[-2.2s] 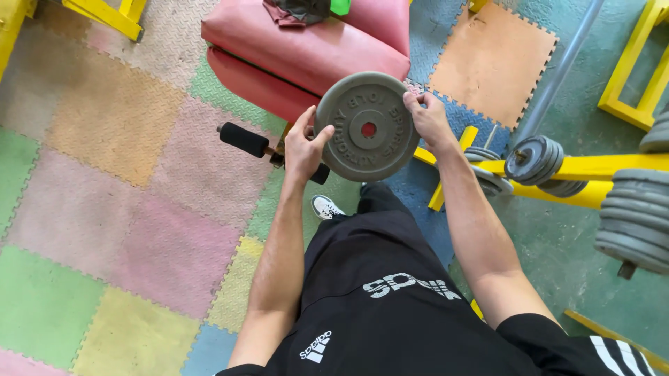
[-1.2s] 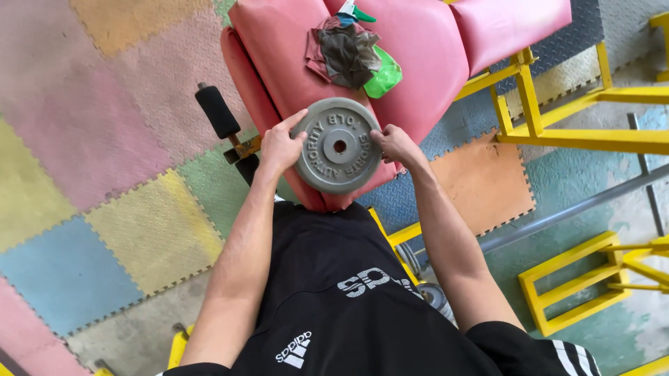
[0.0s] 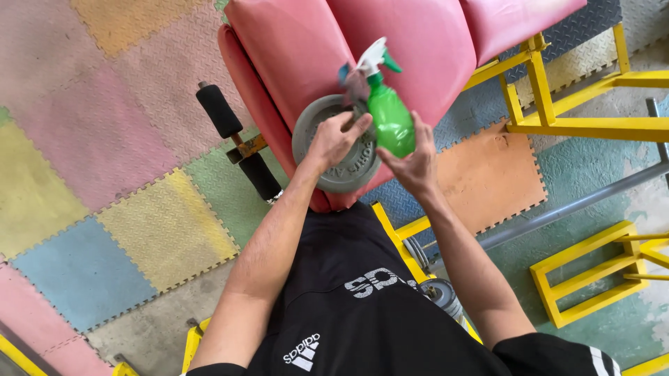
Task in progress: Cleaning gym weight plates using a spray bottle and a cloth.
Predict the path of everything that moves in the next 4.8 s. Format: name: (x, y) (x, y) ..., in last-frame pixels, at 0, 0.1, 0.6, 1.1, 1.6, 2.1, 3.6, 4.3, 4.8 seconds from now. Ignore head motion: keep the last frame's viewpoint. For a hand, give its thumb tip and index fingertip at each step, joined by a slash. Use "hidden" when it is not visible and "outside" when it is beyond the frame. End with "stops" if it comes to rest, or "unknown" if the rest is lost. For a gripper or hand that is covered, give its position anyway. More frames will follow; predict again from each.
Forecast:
green spray bottle: (389, 115) (378, 129) (318, 165) (293, 188) (274, 187) (266, 187) (278, 189) (277, 184) (271, 189)
gray and pink cleaning cloth: (355, 88) (344, 93) (354, 97) (378, 100) (397, 130) (320, 154) (319, 132) (335, 159) (337, 127)
left hand: (369, 119)/(364, 112) (372, 126)/(365, 112) (322, 142)/(318, 123) (317, 178)/(316, 145) (296, 185)/(297, 162) (270, 180)/(274, 143) (282, 175)/(278, 138) (283, 170)/(276, 135) (275, 174)/(269, 140)
right hand: (377, 150)/(416, 109) (368, 165)/(402, 123) (359, 128)/(363, 108) (376, 110)/(375, 90) (384, 144)/(393, 126) (301, 187)/(302, 156) (309, 156)/(315, 127) (341, 157)/(335, 142) (303, 147)/(307, 120)

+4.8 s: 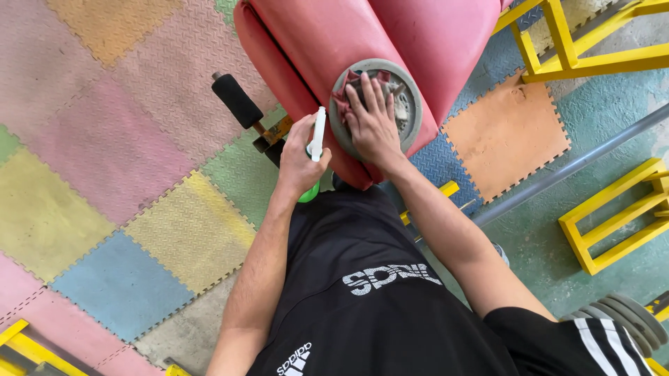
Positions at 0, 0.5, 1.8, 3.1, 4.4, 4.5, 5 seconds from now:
green spray bottle: (311, 170) (311, 169) (320, 166) (320, 169) (428, 53) stops
gray and pink cleaning cloth: (368, 96) (372, 123) (388, 84) (398, 70) (437, 51) (431, 54) (440, 77)
left hand: (325, 150)/(315, 115) (325, 148)/(317, 113) (336, 145)/(328, 107) (338, 146)/(331, 108) (402, 152)/(391, 97) (394, 166)/(394, 107) (373, 145)/(402, 127)
right hand: (346, 118)/(347, 89) (363, 152)/(359, 133) (388, 76)/(388, 67) (400, 81)/(398, 72) (424, 71)/(439, 62) (417, 72)/(439, 51) (426, 78)/(439, 58)

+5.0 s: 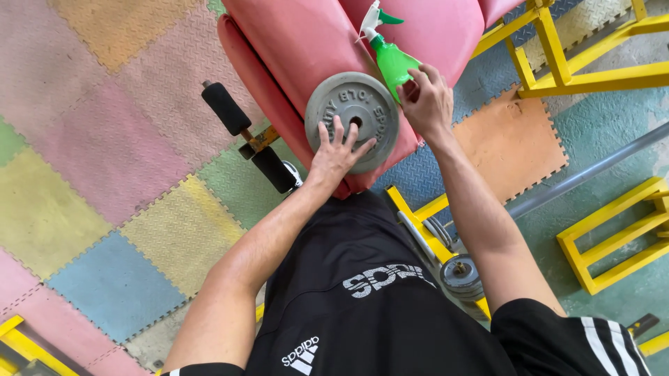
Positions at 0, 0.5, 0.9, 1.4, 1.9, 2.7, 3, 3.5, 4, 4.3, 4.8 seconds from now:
gray 10 lb weight plate: (352, 122) (367, 128) (414, 131) (347, 115) (343, 121) stops
gray and pink cleaning cloth: (412, 90) (416, 150) (415, 154) (395, 121) (336, 71) (314, 122) (347, 145) (335, 106) (334, 116) (354, 128) (338, 95)
left hand: (349, 154)/(376, 137) (369, 175)/(397, 146) (391, 170)/(418, 125) (314, 117)/(301, 82) (310, 114)/(292, 96) (275, 109)/(298, 98) (296, 109)/(296, 95) (306, 109)/(298, 87) stops
right hand: (398, 90)/(410, 71) (427, 119)/(419, 112) (442, 118)/(424, 107) (382, 89)/(383, 97) (330, 79)/(338, 67) (301, 130)/(312, 102) (347, 160)/(344, 138) (323, 137)/(319, 119) (317, 143)/(321, 137) (353, 150)/(354, 144) (324, 125)/(317, 109)

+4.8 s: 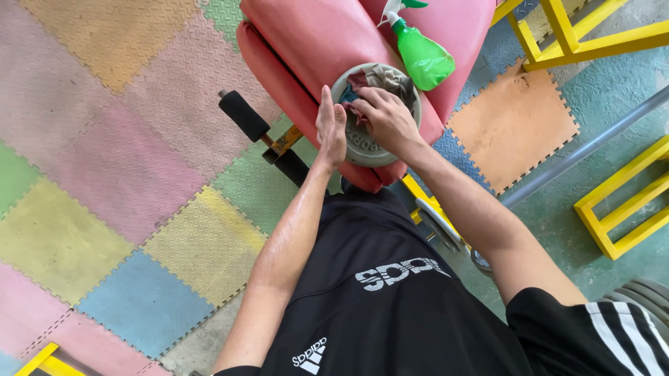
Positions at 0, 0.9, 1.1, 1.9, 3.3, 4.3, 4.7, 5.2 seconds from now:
gray 10 lb weight plate: (374, 115) (374, 115) (374, 115) (374, 115) (374, 115) (370, 114) (371, 128) (376, 191)
gray and pink cleaning cloth: (374, 89) (398, 90) (390, 68) (331, 73) (402, 125) (358, 38) stops
left hand: (338, 107)/(323, 87) (343, 111)/(325, 87) (337, 110)/(322, 89) (308, 122)/(304, 102) (361, 115)/(324, 90) (349, 123)/(337, 136) (340, 130)/(336, 125) (360, 169)/(352, 166)
right hand: (361, 120)/(354, 105) (384, 119)/(383, 92) (366, 84)/(368, 59) (332, 102)/(317, 82) (395, 154)/(391, 126) (378, 86)/(390, 59) (386, 111)/(409, 98) (402, 199)/(417, 201)

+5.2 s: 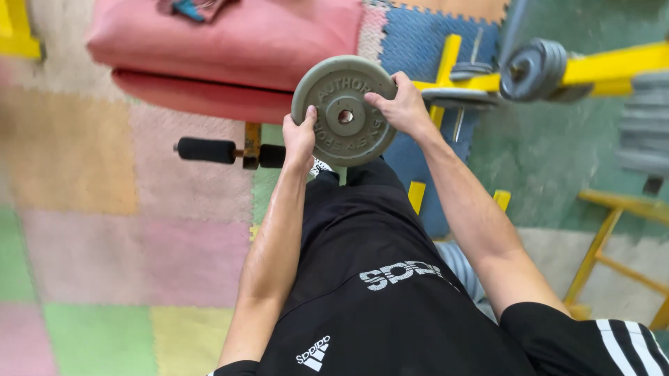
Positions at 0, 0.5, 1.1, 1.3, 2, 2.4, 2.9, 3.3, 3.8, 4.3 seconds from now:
gray 10 lb weight plate: (345, 113) (444, 164) (506, 188) (498, 177) (466, 146) (465, 143) (468, 138) (471, 130) (469, 118) (480, 112)
left hand: (311, 106)/(307, 110) (412, 130)/(400, 136) (469, 156)/(465, 160) (461, 153)/(453, 161) (445, 134)/(434, 141) (450, 134)/(435, 138) (451, 136)/(438, 137) (435, 123)/(445, 125) (431, 107)/(443, 106) (424, 108)/(425, 113)
right hand: (366, 97)/(385, 87) (465, 164)/(476, 163) (514, 189)/(516, 188) (509, 181)/(511, 180) (478, 153)/(483, 149) (477, 149)/(482, 145) (479, 147)/(483, 142) (483, 138)/(493, 133) (480, 125)/(487, 124) (464, 123)/(478, 121)

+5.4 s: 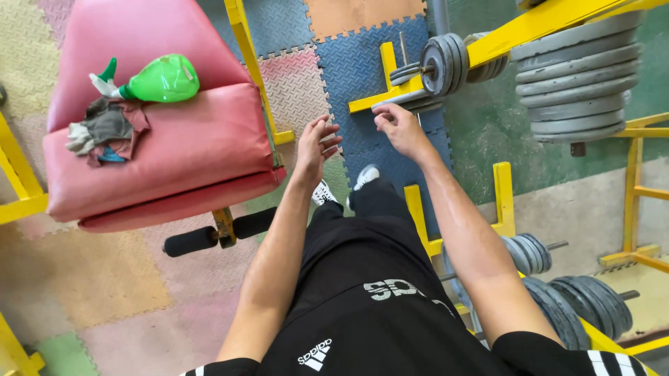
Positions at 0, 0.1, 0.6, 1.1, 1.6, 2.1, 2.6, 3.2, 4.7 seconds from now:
left hand: (320, 123)/(327, 116) (325, 107)/(331, 102) (358, 5)/(361, 5) outside outside outside outside outside outside/(464, 4)
right hand: (377, 120)/(374, 113) (382, 109)/(379, 102) (414, 12)/(409, 11) outside outside outside outside outside (432, 8)/(427, 25)

